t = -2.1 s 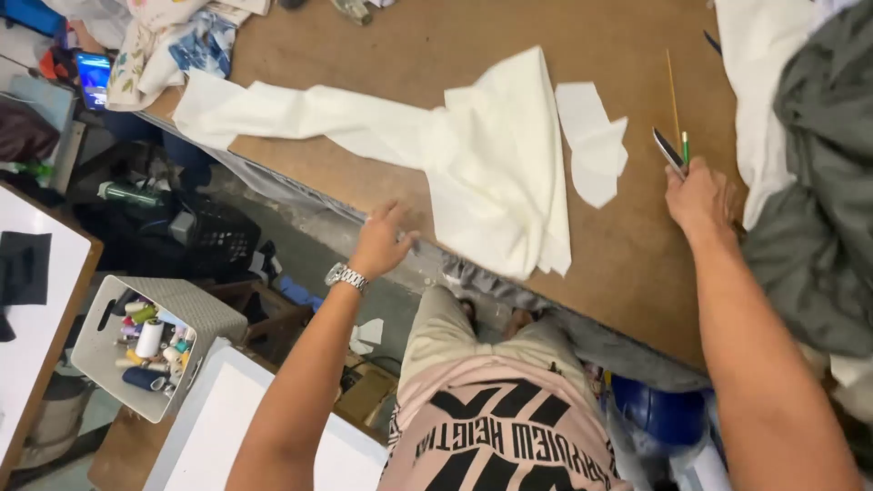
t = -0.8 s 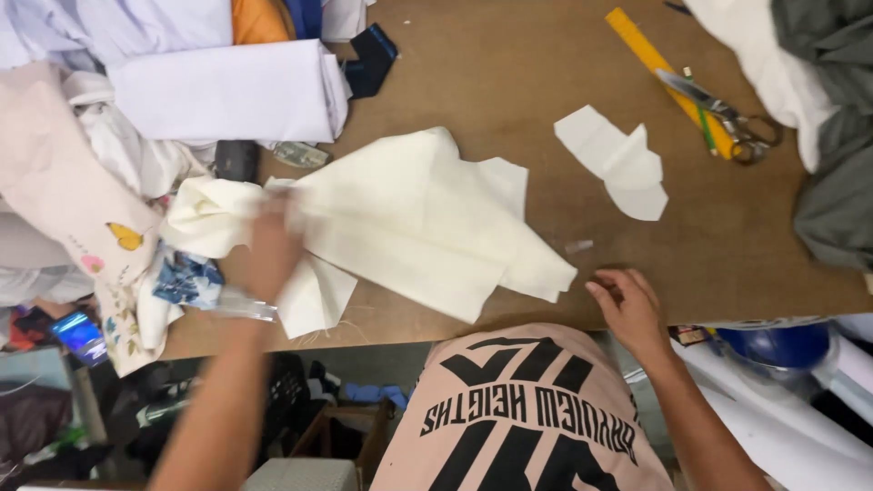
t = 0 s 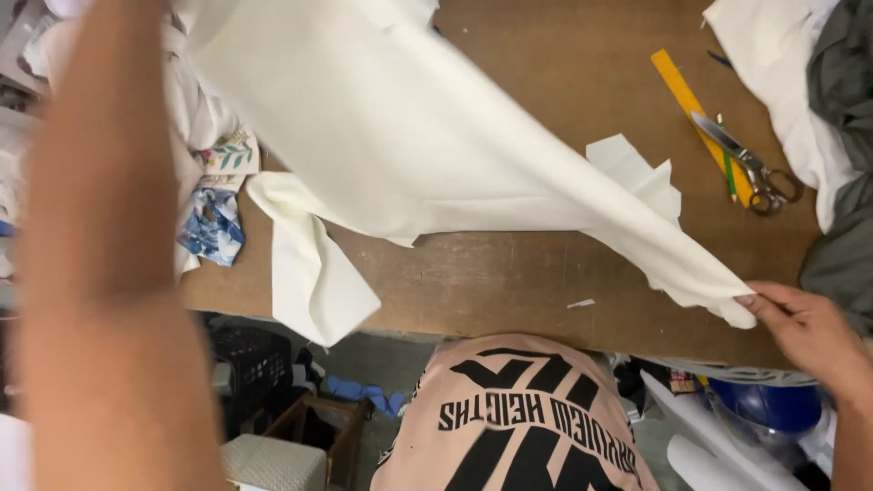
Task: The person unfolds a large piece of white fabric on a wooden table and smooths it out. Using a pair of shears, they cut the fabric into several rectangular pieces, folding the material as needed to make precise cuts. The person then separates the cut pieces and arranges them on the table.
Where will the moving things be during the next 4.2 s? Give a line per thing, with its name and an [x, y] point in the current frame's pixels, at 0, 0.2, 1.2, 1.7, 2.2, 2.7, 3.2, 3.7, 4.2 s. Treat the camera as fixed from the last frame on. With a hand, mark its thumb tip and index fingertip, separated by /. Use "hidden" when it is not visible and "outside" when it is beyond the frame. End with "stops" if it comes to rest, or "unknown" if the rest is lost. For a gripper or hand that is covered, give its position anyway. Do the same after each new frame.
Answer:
large white fabric: [396, 136] [485, 137] [496, 197] [498, 214] [493, 214] [491, 224] [514, 265] [502, 73] [535, 151]
right hand: [743, 298]/[738, 289] [728, 306]/[730, 296] [650, 327]/[676, 313] [648, 257]/[661, 232] [689, 277]/[725, 261] [706, 331]/[725, 324] [566, 172]/[532, 159] unknown

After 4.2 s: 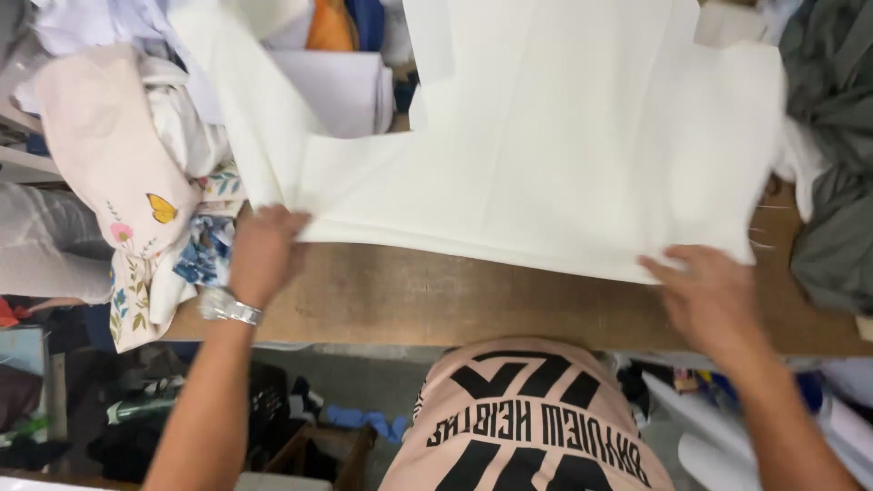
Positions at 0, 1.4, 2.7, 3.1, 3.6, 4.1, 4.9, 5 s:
large white fabric: [532, 150] [529, 188] [535, 202] [513, 205] [551, 239] [469, 184] [448, 177] [443, 174]
left hand: [298, 254]/[309, 212] [476, 113]/[455, 88] [489, 281]/[447, 257] [412, 310]/[369, 297] [408, 283]/[355, 246] [286, 79]/[258, 73] [482, 239]/[457, 208] [579, 282]/[551, 233]
right hand: [674, 295]/[646, 260] [626, 322]/[661, 284] [525, 162]/[515, 139] [497, 104]/[488, 76] [652, 158]/[642, 145] [622, 164]/[622, 148] [626, 255]/[634, 242] [625, 232]/[637, 216]

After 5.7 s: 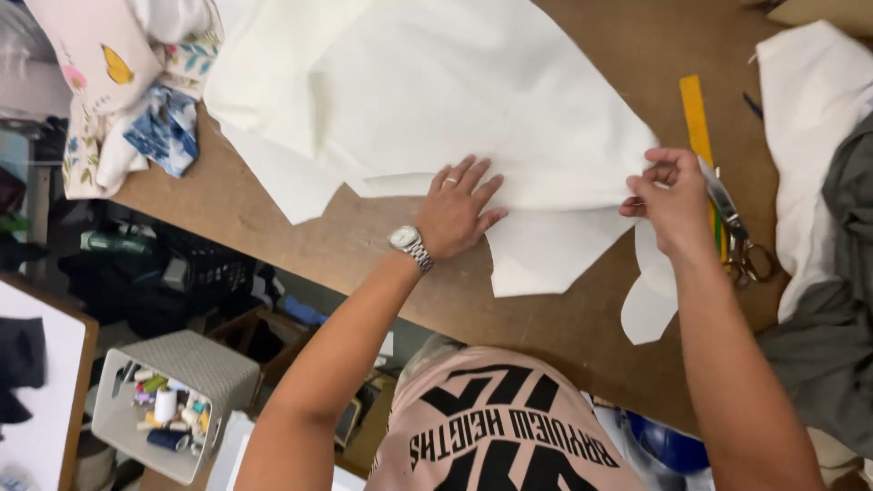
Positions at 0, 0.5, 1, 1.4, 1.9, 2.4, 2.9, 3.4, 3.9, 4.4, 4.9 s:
large white fabric: [443, 116] [418, 143] [447, 220] [436, 223] [432, 223] [434, 225] [414, 220] [425, 219] stops
left hand: [504, 213]/[499, 179] [416, 202]/[401, 163] [334, 223]/[306, 198] [254, 222]/[240, 224] [357, 151]/[349, 117] [328, 188]/[311, 157] [321, 151]/[293, 127] [291, 113]/[282, 119] [285, 113]/[280, 116] [362, 194]/[357, 148] [338, 153]/[327, 127]
right hand: [631, 178]/[650, 158] [568, 245]/[591, 222] [643, 283]/[676, 266] [652, 271]/[683, 264] [627, 297]/[646, 291] [620, 316]/[636, 308] [551, 325]/[590, 302] [601, 327]/[623, 316] [599, 326]/[618, 321] [571, 305]/[596, 289] [621, 246]/[641, 235]

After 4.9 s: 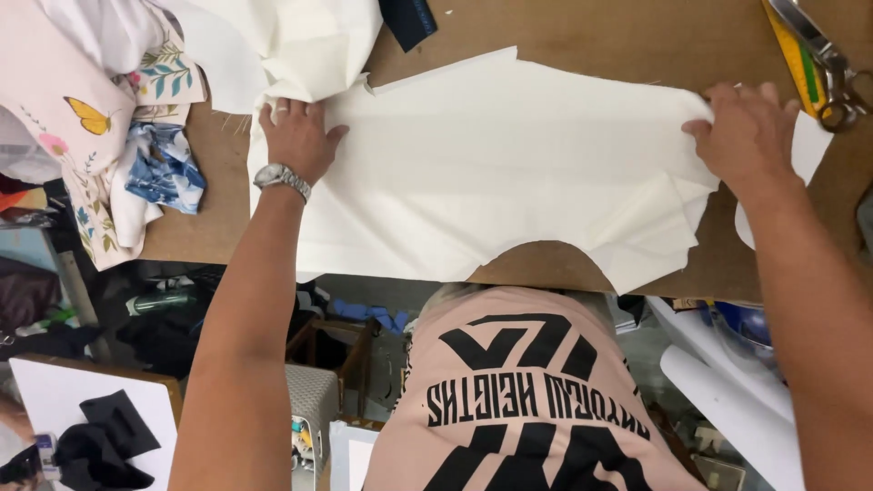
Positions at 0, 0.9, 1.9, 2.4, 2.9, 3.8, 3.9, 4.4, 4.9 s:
large white fabric: [464, 164] [480, 153] [505, 159] [519, 162] [519, 163] [449, 160] [449, 155] [505, 161] [493, 156]
small white fabric cutout: [802, 153] [802, 153] [802, 153] [802, 153] [802, 153] [784, 222] [803, 213] stops
left hand: [343, 128]/[322, 104] [660, 236]/[662, 194] [568, 214]/[560, 185] [364, 149]/[335, 142] [344, 149]/[328, 154] [502, 176]/[483, 172] [497, 180]/[480, 171] [472, 169]/[457, 149] [567, 226]/[567, 194]
right hand: [690, 124]/[711, 103] [728, 170]/[743, 175] [730, 196]/[721, 199] [759, 215]/[779, 229] [748, 217]/[757, 225] [772, 224]/[784, 199] [716, 202]/[728, 174] [641, 185]/[633, 146] [630, 188]/[629, 156]

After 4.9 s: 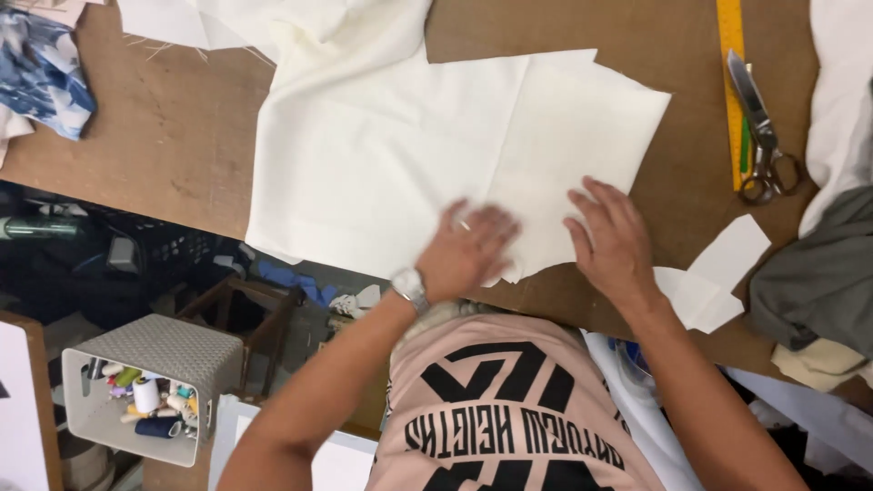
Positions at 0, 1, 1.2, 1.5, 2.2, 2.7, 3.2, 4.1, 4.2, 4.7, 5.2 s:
large white fabric: [436, 157] [432, 153] [439, 155] [440, 153] [444, 151] [435, 166] [461, 168] [444, 146] [456, 148] [530, 124] [495, 138]
metal shears: [761, 132] [761, 132] [761, 132] [761, 132] [761, 132] [758, 126] [773, 161] [506, 272] [480, 293] [632, 272] [579, 262]
left hand: [497, 244]/[504, 212] [489, 188]/[472, 165] [512, 173]/[500, 167] [487, 162]/[468, 140] [472, 180]/[449, 149] [492, 241]/[478, 202] [481, 202]/[467, 158] [504, 80]/[502, 19] [553, 103]/[576, 43] [460, 120]/[437, 68] [416, 268]/[388, 243]
right hand: [562, 221]/[568, 190] [589, 212]/[601, 185] [632, 225]/[642, 203] [617, 203]/[633, 179] [605, 189]/[624, 155] [756, 181]/[763, 157] [746, 192]/[769, 200] [508, 303]/[534, 279] [469, 329]/[491, 307] [643, 319]/[652, 320] [603, 280]/[603, 291]

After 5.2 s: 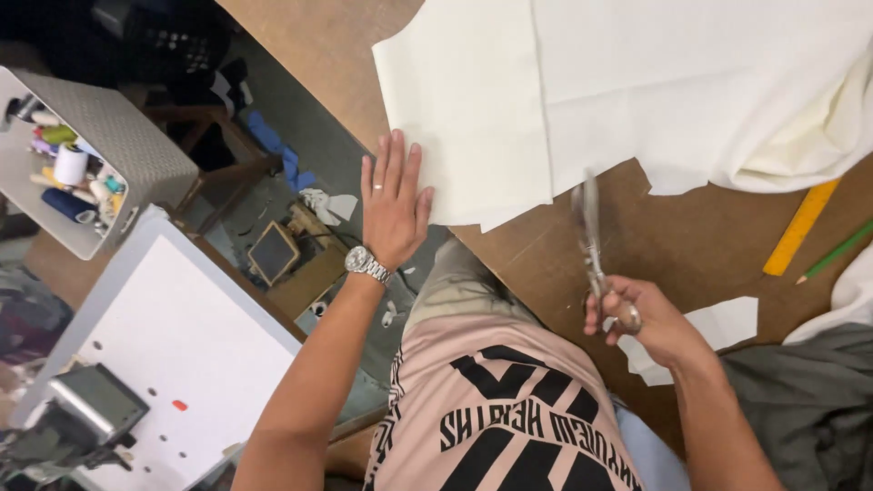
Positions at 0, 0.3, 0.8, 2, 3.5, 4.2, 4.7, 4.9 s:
large white fabric: [587, 95] [610, 29] stops
metal shears: [595, 263] [565, 251] [565, 247] [566, 201] [606, 74] outside outside outside
left hand: [429, 184]/[416, 142] [440, 181]/[420, 135] [542, 190]/[543, 148] [542, 187]/[545, 146] [541, 188]/[537, 143] [530, 171]/[536, 135] [521, 164]/[532, 133] [521, 162]/[532, 131]
right hand: [604, 293]/[590, 305] [557, 290]/[565, 294] [544, 287]/[561, 295] [547, 245]/[569, 260] [628, 128]/[631, 140] [729, 23]/outside [677, 25]/outside [704, 25]/outside

